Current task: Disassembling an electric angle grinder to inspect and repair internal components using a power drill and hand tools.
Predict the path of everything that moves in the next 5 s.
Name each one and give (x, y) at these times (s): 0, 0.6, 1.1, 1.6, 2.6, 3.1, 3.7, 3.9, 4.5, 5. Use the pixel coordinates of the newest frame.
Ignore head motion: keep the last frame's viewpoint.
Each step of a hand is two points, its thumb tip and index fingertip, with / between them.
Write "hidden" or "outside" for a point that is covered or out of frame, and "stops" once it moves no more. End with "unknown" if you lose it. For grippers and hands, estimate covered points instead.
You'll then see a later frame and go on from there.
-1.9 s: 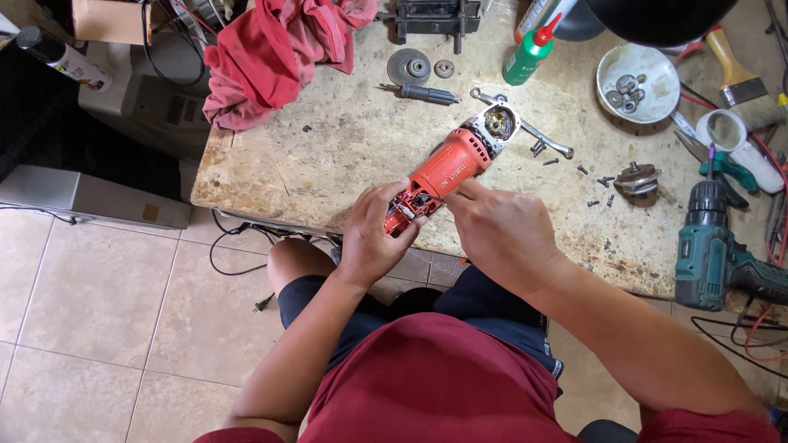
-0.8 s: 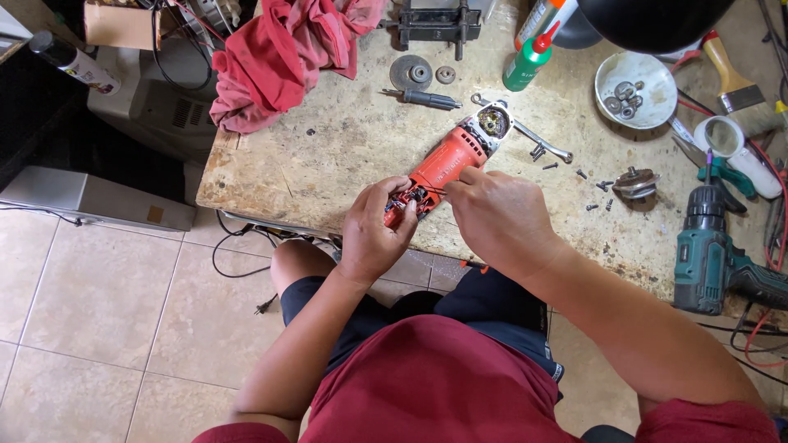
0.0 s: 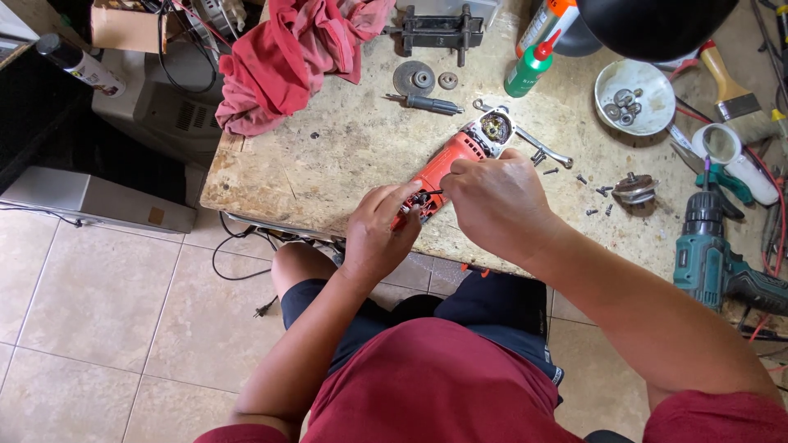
black tweezers: (436, 192) (506, 177) (542, 208) (555, 229) (526, 250) (452, 239) (437, 220) (434, 217) stops
left hand: (416, 207)/(419, 185) (424, 195)/(421, 183) (450, 203)/(431, 158) (445, 194)/(423, 154) (453, 198)/(430, 170) (449, 183)/(428, 170) stops
right hand: (462, 194)/(461, 207) (514, 181)/(509, 176) (543, 211)/(539, 199) (557, 236)/(551, 222) (525, 252)/(518, 240) (459, 248)/(450, 237) (444, 228)/(436, 224) (441, 227)/(435, 219) (452, 227)/(447, 229) (445, 237)/(440, 230)

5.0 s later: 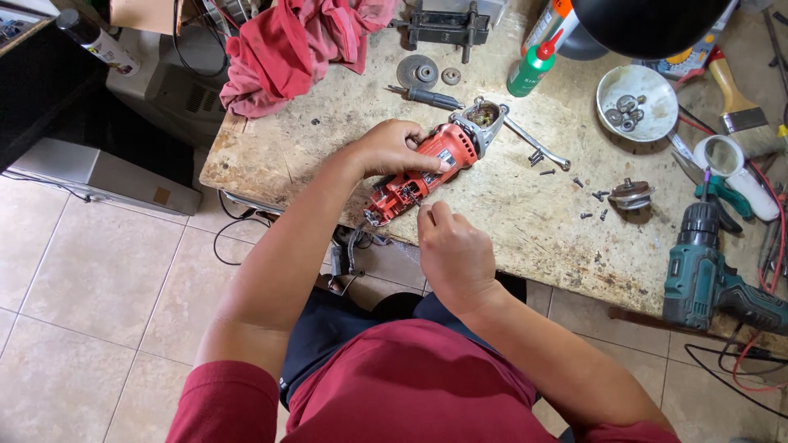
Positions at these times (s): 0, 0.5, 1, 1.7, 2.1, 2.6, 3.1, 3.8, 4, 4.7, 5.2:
black tweezers: (420, 204) (422, 208) (422, 208) (430, 218) (429, 211) (425, 206) (426, 205) (417, 209) (414, 208) (415, 217) (441, 200)
left hand: (441, 171)/(424, 158) (442, 173)/(427, 156) (443, 172)/(429, 154) (444, 175)/(431, 155) (443, 168)/(431, 158) (442, 174)/(432, 165) (439, 167)/(430, 153) (395, 212)/(404, 181) (399, 209)/(406, 179) (400, 205)/(409, 185) (402, 207)/(399, 172)
right hand: (434, 227)/(429, 220) (429, 225)/(426, 214) (431, 227)/(428, 216) (431, 227)/(430, 220) (435, 225)/(432, 218) (431, 217)/(427, 211) (431, 214)/(429, 209) (423, 219)/(419, 208) (417, 220)/(416, 208) (417, 234)/(413, 224) (446, 208)/(445, 198)

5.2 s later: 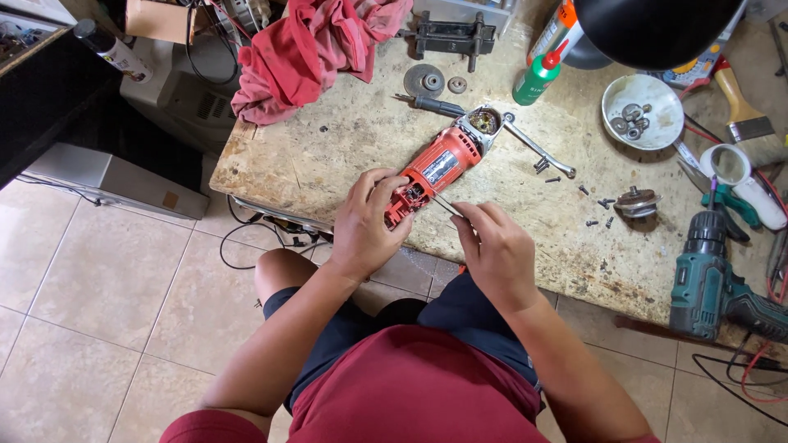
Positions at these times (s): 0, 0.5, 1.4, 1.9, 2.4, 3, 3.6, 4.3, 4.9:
red angle grinder motor housing: (433, 172) (432, 172) (433, 175) (435, 178) (449, 171) (393, 195) (386, 202) (359, 180) (356, 174)
metal gear head with armature: (483, 124) (481, 125) (486, 128) (488, 127) (495, 144) (470, 210) (457, 207) (508, 219) (501, 213)
black tweezers: (449, 208) (437, 197) (487, 207) (513, 213) (546, 235) (576, 249) stops
left hand: (410, 214)/(408, 180) (410, 217)/(402, 170) (408, 222)/(414, 189) (436, 211)/(415, 155) (456, 197)/(444, 156) (405, 226)/(439, 174) (406, 231)/(429, 179) (393, 207)/(399, 154) (412, 218)/(406, 137)
right hand: (455, 216)/(454, 206) (447, 203)/(445, 203) (446, 200)/(448, 203) (514, 217)/(511, 210) (540, 237)/(553, 213) (463, 250)/(476, 179) (445, 238)/(448, 179) (500, 248)/(525, 193) (498, 245)/(519, 212)

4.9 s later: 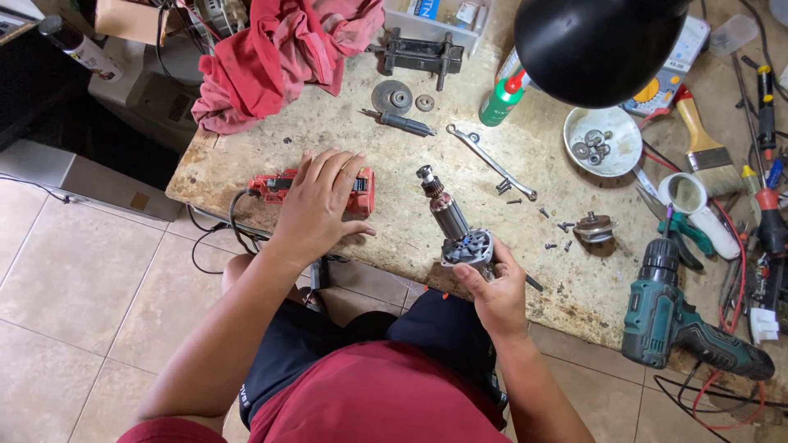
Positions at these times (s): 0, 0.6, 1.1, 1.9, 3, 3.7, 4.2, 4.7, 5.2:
metal gear head with armature: (459, 234) (452, 238) (465, 242) (483, 236) (482, 241) (433, 260) (432, 266) (440, 252) (456, 237)
black tweezers: (529, 279) (529, 279) (529, 279) (529, 279) (529, 279) (513, 263) (521, 258) (531, 266) (520, 261)
left hand: (370, 236)/(363, 155) (448, 230)/(438, 214) (464, 262)/(393, 184) (394, 289)/(376, 249) (476, 285)/(467, 235) (423, 285)/(428, 236) (408, 291)/(433, 240) (412, 274)/(423, 226) (420, 254)/(456, 222)
right hand: (454, 267)/(477, 234) (438, 270)/(465, 228) (446, 271)/(474, 228) (468, 259)/(498, 230) (487, 278)/(465, 232) (533, 269)/(539, 265) (529, 264)/(528, 257) (568, 268)/(574, 261) (544, 251)/(548, 245)

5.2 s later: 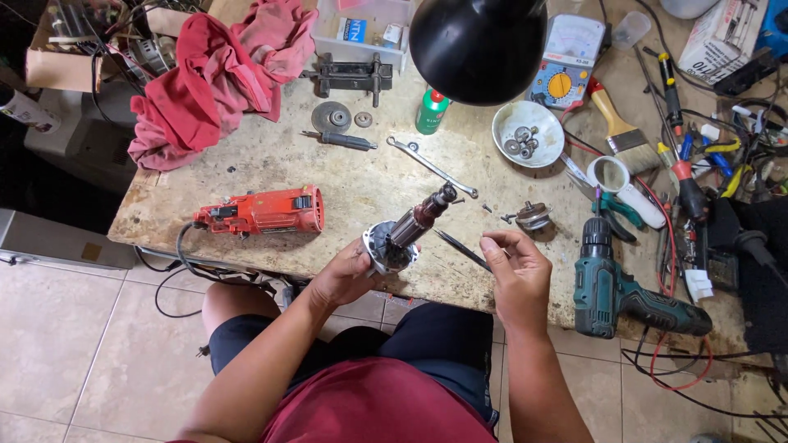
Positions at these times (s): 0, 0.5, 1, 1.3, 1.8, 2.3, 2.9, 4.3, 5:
metal gear head with armature: (403, 236) (405, 234) (404, 234) (405, 232) (409, 234) (412, 233) (408, 228) (391, 216) (385, 207)
left hand: (368, 257)/(403, 223) (378, 252)/(404, 235) (377, 253)/(400, 237) (379, 253)/(402, 236) (384, 254)/(401, 240) (388, 249)/(402, 238) (390, 243)/(400, 239) (366, 224)/(390, 224) (358, 215)/(389, 214)
right hand: (484, 238)/(487, 232) (457, 218)/(458, 203) (477, 210)/(477, 198) (475, 206)/(474, 204) (463, 194)/(461, 181) (466, 189)/(463, 179) (469, 175)/(468, 166) (471, 255)/(485, 240) (481, 249)/(489, 240)

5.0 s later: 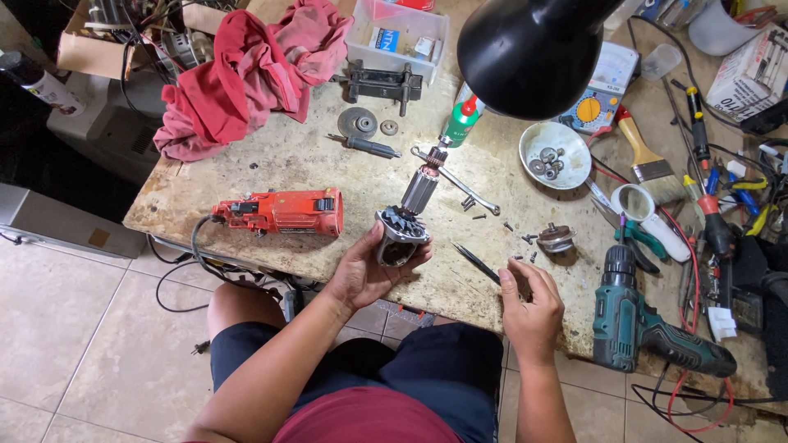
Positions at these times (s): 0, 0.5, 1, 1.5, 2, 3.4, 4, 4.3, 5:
metal gear head with armature: (408, 218) (409, 218) (409, 218) (411, 219) (414, 220) (421, 228) (420, 228) (414, 228) (414, 223)
left hand: (380, 224)/(410, 225) (389, 230)/(410, 229) (398, 231)/(407, 227) (399, 231)/(409, 226) (404, 235)/(410, 228) (411, 245)/(415, 235) (409, 246)/(415, 236) (398, 237)/(412, 239) (399, 233)/(414, 233)

